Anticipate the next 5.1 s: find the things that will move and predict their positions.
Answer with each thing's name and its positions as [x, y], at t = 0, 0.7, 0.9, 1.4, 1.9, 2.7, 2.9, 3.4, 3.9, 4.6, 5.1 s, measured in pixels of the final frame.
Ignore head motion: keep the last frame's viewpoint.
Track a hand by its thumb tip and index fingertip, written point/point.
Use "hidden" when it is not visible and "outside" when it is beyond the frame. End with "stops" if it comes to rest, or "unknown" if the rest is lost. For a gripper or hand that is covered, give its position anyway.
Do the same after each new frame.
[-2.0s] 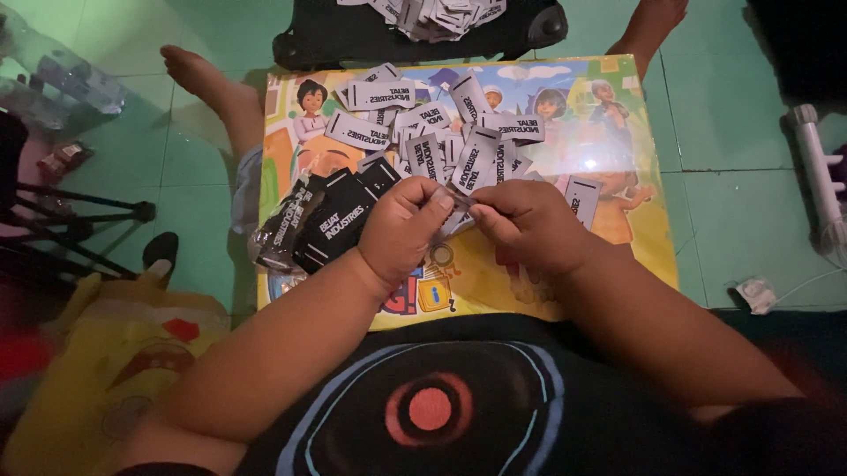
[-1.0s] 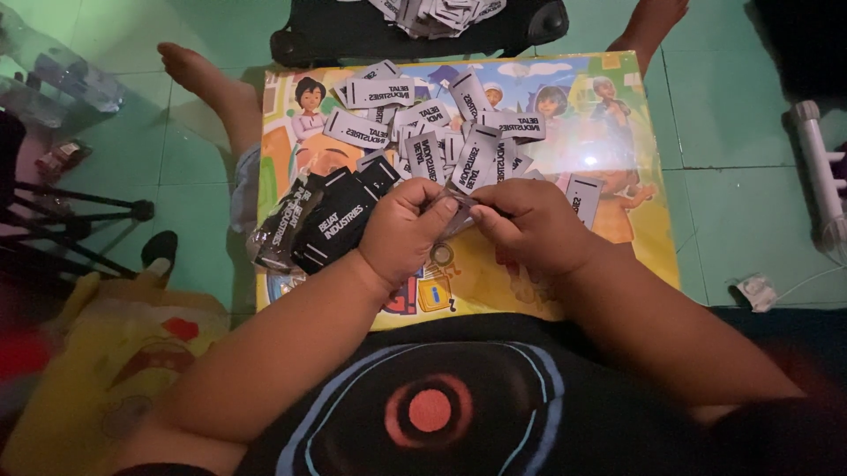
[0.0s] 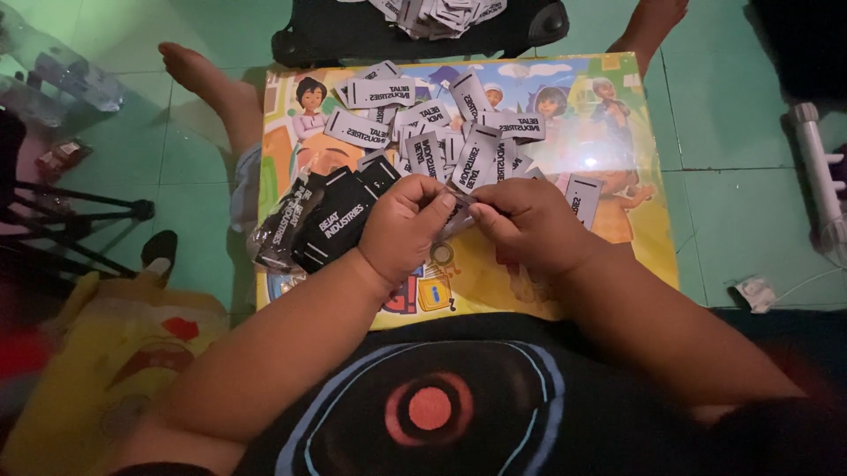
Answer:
small dark thread snips: [468, 198] [469, 201] [469, 200] [469, 199] [470, 201] [470, 202] [469, 202] [469, 200] [469, 199] [484, 203] [490, 201]
right hand: [478, 204]/[464, 192] [477, 206]/[465, 192] [478, 205]/[466, 192] [480, 200]/[466, 189] [480, 211]/[464, 202] [480, 207]/[468, 193] [479, 206]/[467, 193] [478, 208]/[464, 194] [481, 202]/[466, 193] [470, 211]/[470, 198] [483, 218]/[479, 214]

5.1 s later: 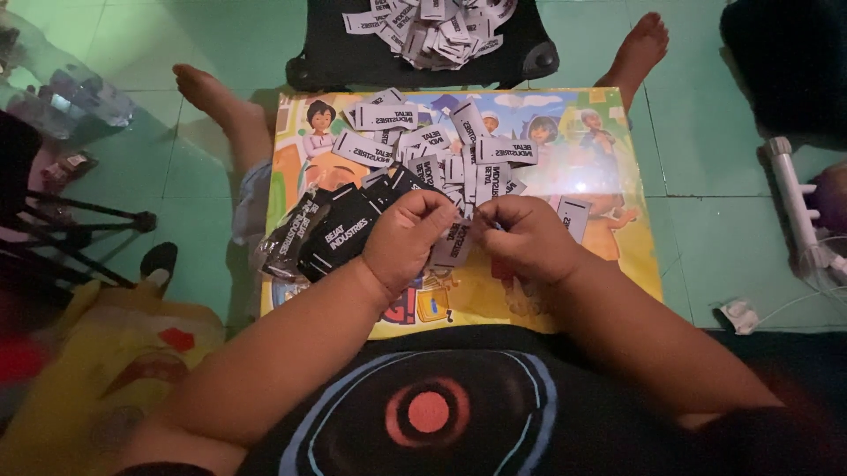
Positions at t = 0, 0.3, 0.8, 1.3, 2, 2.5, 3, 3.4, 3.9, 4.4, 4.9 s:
small dark thread snips: [487, 218] [489, 212] [489, 196] [481, 208] [474, 220] stops
white woven label with black lettering: [453, 241] [452, 235] [450, 223] [453, 227] stops
left hand: [453, 207]/[453, 210] [431, 192]/[446, 206] [445, 207]/[450, 203] [454, 214]/[457, 206] [460, 226]/[461, 220] [454, 223]/[458, 216] [460, 228]/[462, 223] stops
right hand: [480, 233]/[477, 230] [486, 231]/[476, 226] [502, 210]/[481, 205] [495, 212]/[478, 204] [488, 223]/[470, 216] [484, 227]/[465, 222] [484, 229]/[467, 223] stops

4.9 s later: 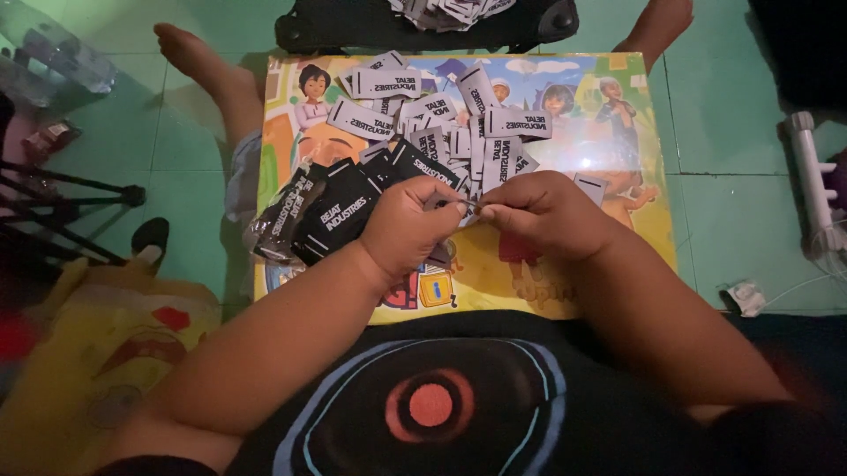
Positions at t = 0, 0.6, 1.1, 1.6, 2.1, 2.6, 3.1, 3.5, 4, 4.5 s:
small dark thread snips: [476, 205] [502, 186] [501, 203] [516, 182] [522, 177] [504, 188] [476, 198] [471, 200] stops
white woven label with black lettering: [464, 213] [450, 212] [455, 222] [458, 199] [458, 197] [457, 205] [451, 223] [451, 221] [453, 216] [453, 213]
left hand: [468, 213]/[471, 206] [463, 200]/[470, 195] [454, 189]/[453, 184] [435, 171]/[433, 171] [426, 169]/[425, 168] [433, 175]/[430, 174] [450, 196]/[446, 191] [452, 198]/[452, 192] stops
right hand: [486, 213]/[469, 203] [506, 193]/[494, 185] [472, 227]/[477, 204] [492, 201]/[492, 186] [498, 197]/[504, 181] [496, 205]/[492, 192] [481, 206]/[468, 195] [477, 207]/[465, 198] [480, 204]/[470, 195] [482, 202]/[470, 194]

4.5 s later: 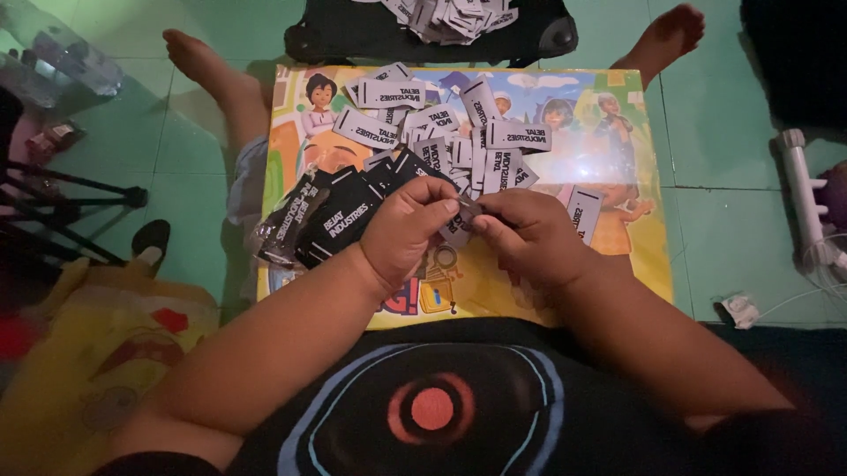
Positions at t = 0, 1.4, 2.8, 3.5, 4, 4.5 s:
small dark thread snips: [471, 206] [485, 198] hidden [497, 200] [503, 194] [502, 188]
white woven label with black lettering: [455, 221] [459, 224] [435, 227] [454, 220] [457, 219] [461, 221]
black woven label with white back: [418, 165] [418, 165] [425, 190] [442, 195] [420, 177] [336, 223]
left hand: [457, 208]/[457, 200] [458, 205]/[458, 197] [400, 207]/[401, 168] [411, 194]/[406, 167] [412, 206]/[395, 214] [451, 245]/[445, 241]
right hand: [484, 211]/[472, 203] [498, 194]/[485, 197] [474, 227]/[474, 211] [486, 206]/[494, 195] [484, 212]/[472, 204] [481, 205]/[480, 212]

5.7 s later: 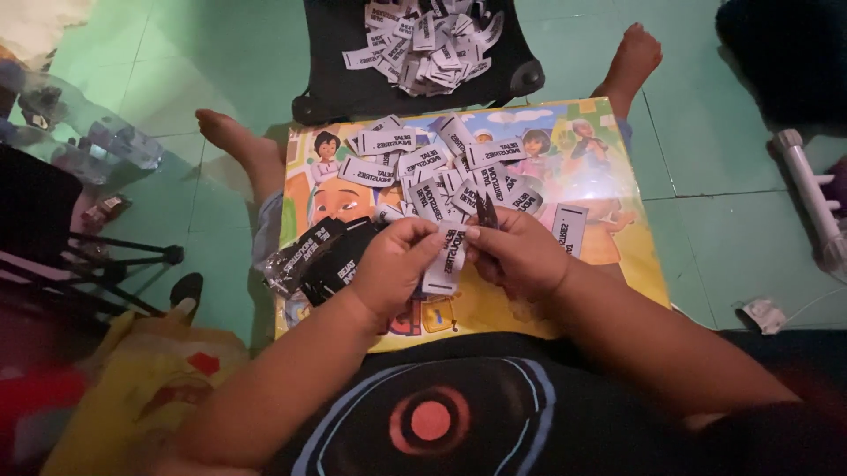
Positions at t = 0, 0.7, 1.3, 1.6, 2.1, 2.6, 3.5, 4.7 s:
small dark thread snips: [486, 213] [524, 192] [525, 189] [525, 191] [537, 179] hidden hidden [477, 233]
white woven label with black lettering: [446, 259] [472, 235] [475, 232] [471, 232] [488, 204] stops
black woven label with white back: [344, 267] [344, 267] [344, 267] [344, 267] [344, 267] [344, 267] [363, 253] [457, 270]
left hand: [452, 242]/[452, 238] [448, 251]/[444, 255] [440, 253]/[444, 250] [447, 256]/[447, 249] [462, 295]/[465, 286] [368, 274]/[359, 236] [347, 261]/[347, 257] [444, 254]/[444, 250]
right hand: [466, 233]/[464, 235] [493, 202]/[494, 203] [494, 201]/[493, 203] [488, 201]/[487, 204] [513, 170]/[522, 161] [474, 252]/[464, 246] [465, 265]/[456, 254] [452, 248]/[456, 247]

